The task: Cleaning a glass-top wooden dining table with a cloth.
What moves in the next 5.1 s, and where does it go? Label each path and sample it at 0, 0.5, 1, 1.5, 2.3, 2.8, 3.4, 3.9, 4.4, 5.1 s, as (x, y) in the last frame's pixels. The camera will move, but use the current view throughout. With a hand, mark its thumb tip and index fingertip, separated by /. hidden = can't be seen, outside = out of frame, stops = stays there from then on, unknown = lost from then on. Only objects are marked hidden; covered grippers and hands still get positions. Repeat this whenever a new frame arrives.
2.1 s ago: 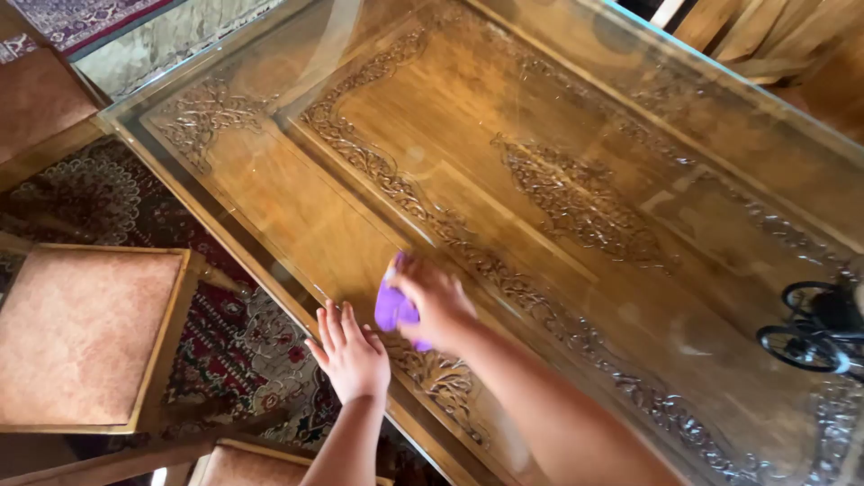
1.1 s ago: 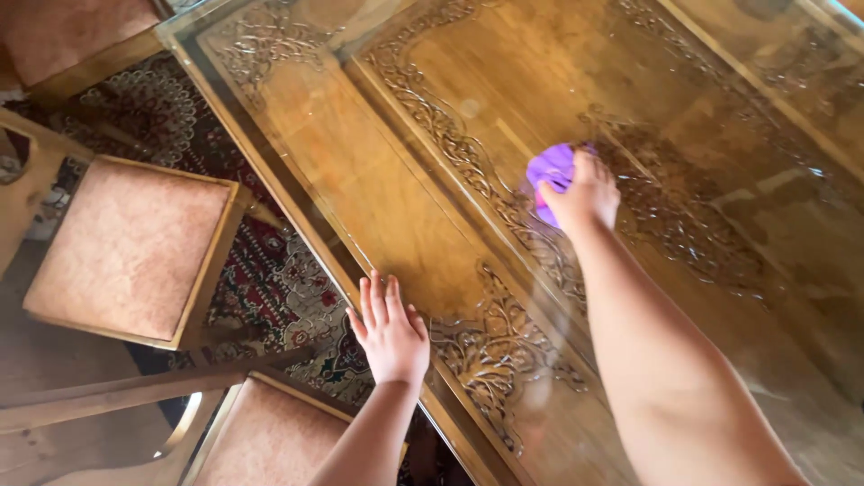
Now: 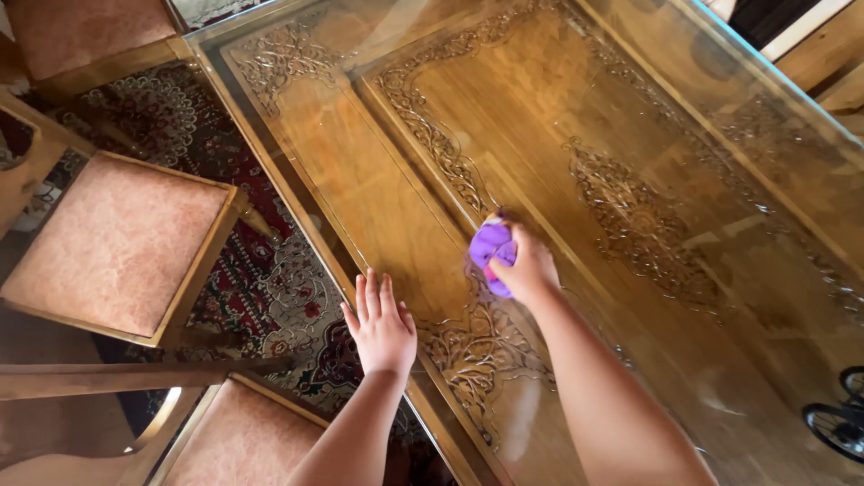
purple and orange cloth: (494, 257) (441, 224) (466, 269) (449, 195) (320, 328) (463, 341) (399, 419) (638, 433) (618, 380) (569, 310)
left hand: (398, 303)/(381, 276) (399, 303)/(382, 274) (399, 304)/(383, 276) (402, 303)/(385, 275) (301, 385)/(276, 367) (296, 391)/(280, 375) (322, 393)/(310, 376) (387, 391)/(373, 367) (416, 354)/(390, 322) (453, 324)/(432, 288)
right hand: (491, 264)/(512, 228) (437, 233)/(447, 199) (464, 280)/(472, 244) (443, 199)/(460, 165) (323, 346)/(307, 311) (452, 341)/(475, 308) (391, 437)/(415, 394) (641, 426)/(683, 426) (609, 373)/(652, 353) (548, 313)/(579, 278)

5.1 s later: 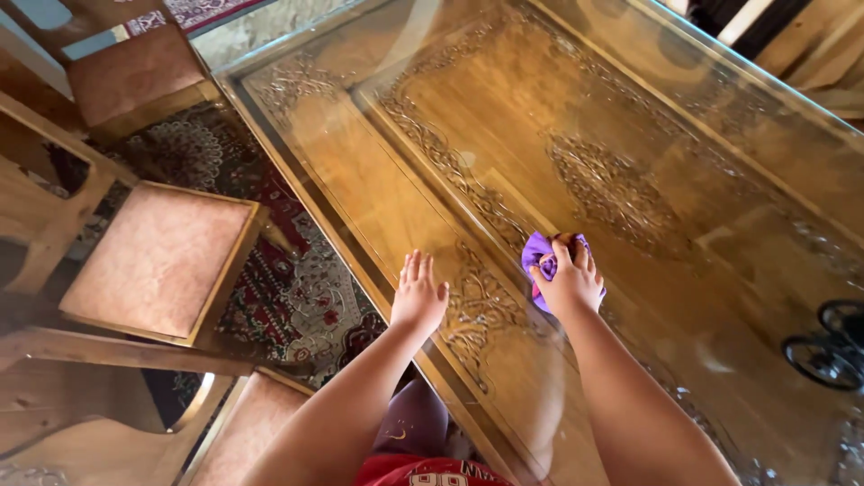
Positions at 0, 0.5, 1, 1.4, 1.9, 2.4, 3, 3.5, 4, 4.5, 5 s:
purple and orange cloth: (549, 266) (505, 199) (481, 163) (418, 132) (498, 172) (419, 108) (475, 190) (420, 107) (465, 174) (413, 111) (470, 175)
left hand: (445, 282)/(425, 252) (427, 196)/(418, 170) (385, 161)/(389, 133) (368, 144)/(370, 118) (411, 145)/(414, 120) (359, 100)/(371, 76) (370, 135)/(395, 95) stops
right hand: (531, 270)/(556, 237) (492, 200)/(514, 174) (468, 163)/(495, 140) (403, 139)/(423, 118) (489, 176)/(523, 151) (406, 115)/(433, 94) (470, 187)/(491, 192) (415, 121)/(435, 93) (459, 168)/(482, 167) (393, 120)/(420, 97) (455, 171)/(492, 167)

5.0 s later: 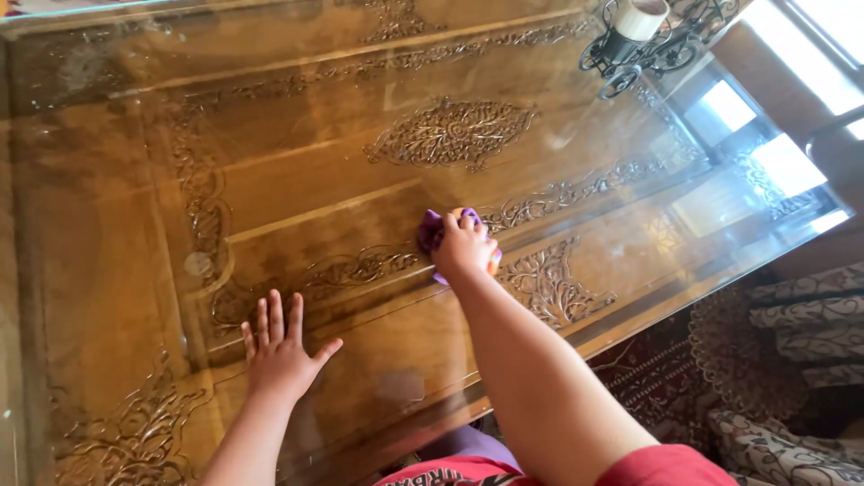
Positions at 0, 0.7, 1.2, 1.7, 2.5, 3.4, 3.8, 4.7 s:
purple and orange cloth: (448, 240) (428, 243) (396, 235) (394, 274) (331, 227) (447, 214) (344, 230) (512, 219)
left hand: (339, 342)/(294, 293) (336, 337)/(295, 292) (338, 336)/(297, 291) (296, 315)/(274, 290) (271, 300)/(246, 274) (267, 301)/(248, 273) (266, 302)/(247, 274) (274, 302)/(262, 274)
right hand: (436, 254)/(450, 215) (426, 252)/(432, 212) (384, 256)/(390, 212) (379, 297)/(374, 255) (307, 234)/(317, 203) (422, 204)/(441, 185) (324, 255)/(321, 203) (493, 219)/(508, 190)

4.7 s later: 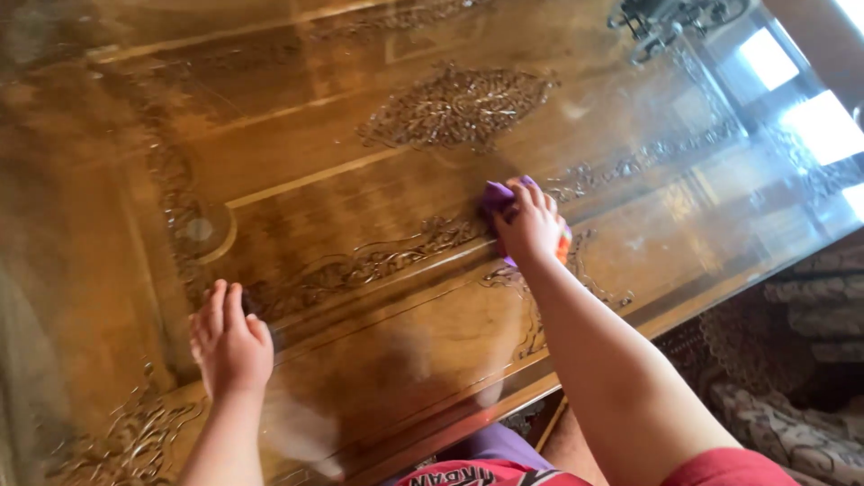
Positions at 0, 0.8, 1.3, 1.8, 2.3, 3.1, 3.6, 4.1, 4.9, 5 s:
purple and orange cloth: (516, 216) (623, 251) (628, 240) (719, 221) (819, 172) (748, 205) (668, 261) (697, 282) (860, 203) outside
left hand: (250, 316)/(235, 286) (531, 262)/(536, 230) (563, 261)/(567, 227) (643, 239)/(653, 207) (715, 197)/(725, 164) (705, 207)/(725, 172) (601, 265)/(610, 230) (629, 289)/(644, 252) (756, 215)/(772, 189) (762, 210)/(779, 185)
right hand: (494, 215)/(512, 183) (608, 251)/(626, 228) (613, 235)/(629, 220) (702, 217)/(728, 202) (811, 161)/(828, 156) (725, 203)/(749, 187) (638, 258)/(660, 239) (670, 277)/(694, 263) (845, 189)/outside (860, 180)/outside

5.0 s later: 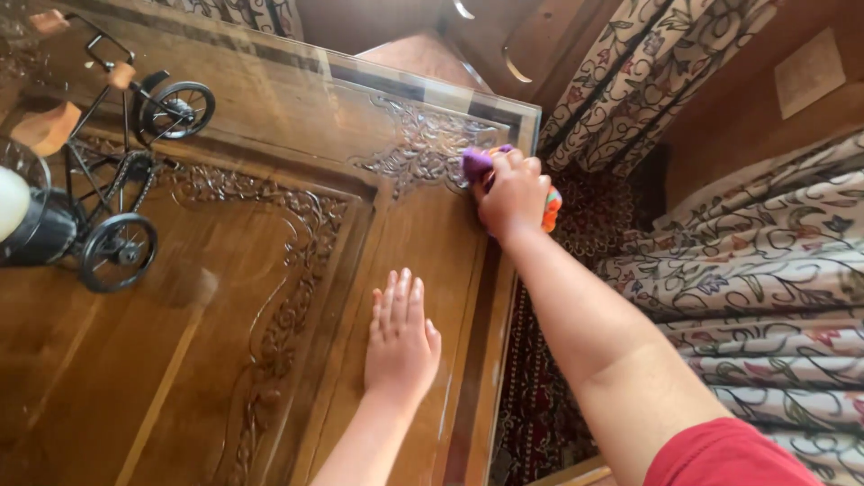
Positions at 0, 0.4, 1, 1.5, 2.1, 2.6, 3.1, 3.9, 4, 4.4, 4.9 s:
purple and orange cloth: (502, 184) (509, 115) (486, 135) (446, 252) outside outside outside outside outside outside outside
left hand: (426, 323)/(413, 281) (425, 309)/(411, 266) (423, 312)/(406, 269) (377, 386)/(361, 337) outside outside outside outside outside outside outside
right hand: (479, 180)/(494, 158) (488, 114)/(503, 93) (463, 134)/(476, 111) (418, 258)/(428, 229) outside/(344, 466) outside outside outside outside outside outside

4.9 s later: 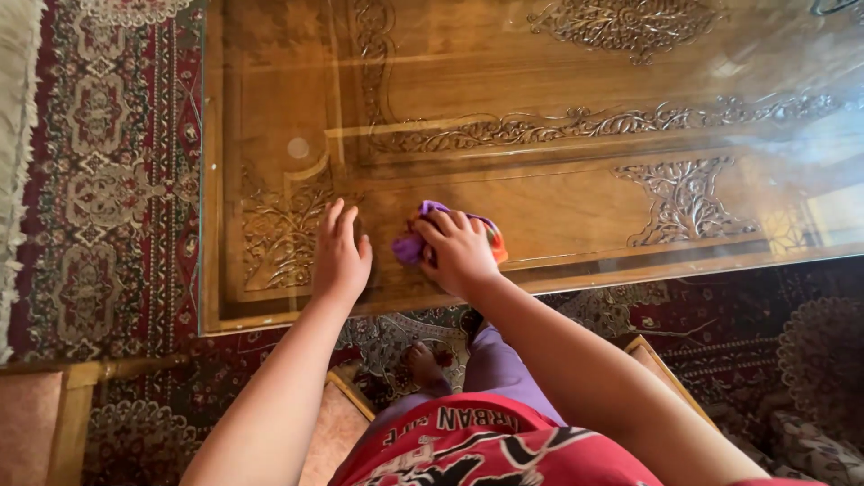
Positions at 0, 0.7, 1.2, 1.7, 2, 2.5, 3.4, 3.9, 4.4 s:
purple and orange cloth: (443, 236) (503, 207) (425, 282) (522, 216) (449, 237) (525, 237) (558, 126) (486, 163) (597, 141)
left hand: (364, 238)/(352, 208) (363, 246)/(349, 214) (352, 249)/(344, 216) (351, 246)/(344, 214) (349, 247)/(342, 215) (388, 211)/(373, 177) (404, 164)/(390, 132) stops
right hand: (423, 264)/(417, 223) (481, 215)/(487, 176) (421, 316)/(394, 283) (501, 224)/(506, 184) (431, 259)/(422, 218) (503, 253)/(508, 208) (533, 131)/(548, 93) (464, 198)/(461, 144) (569, 138)/(602, 107)

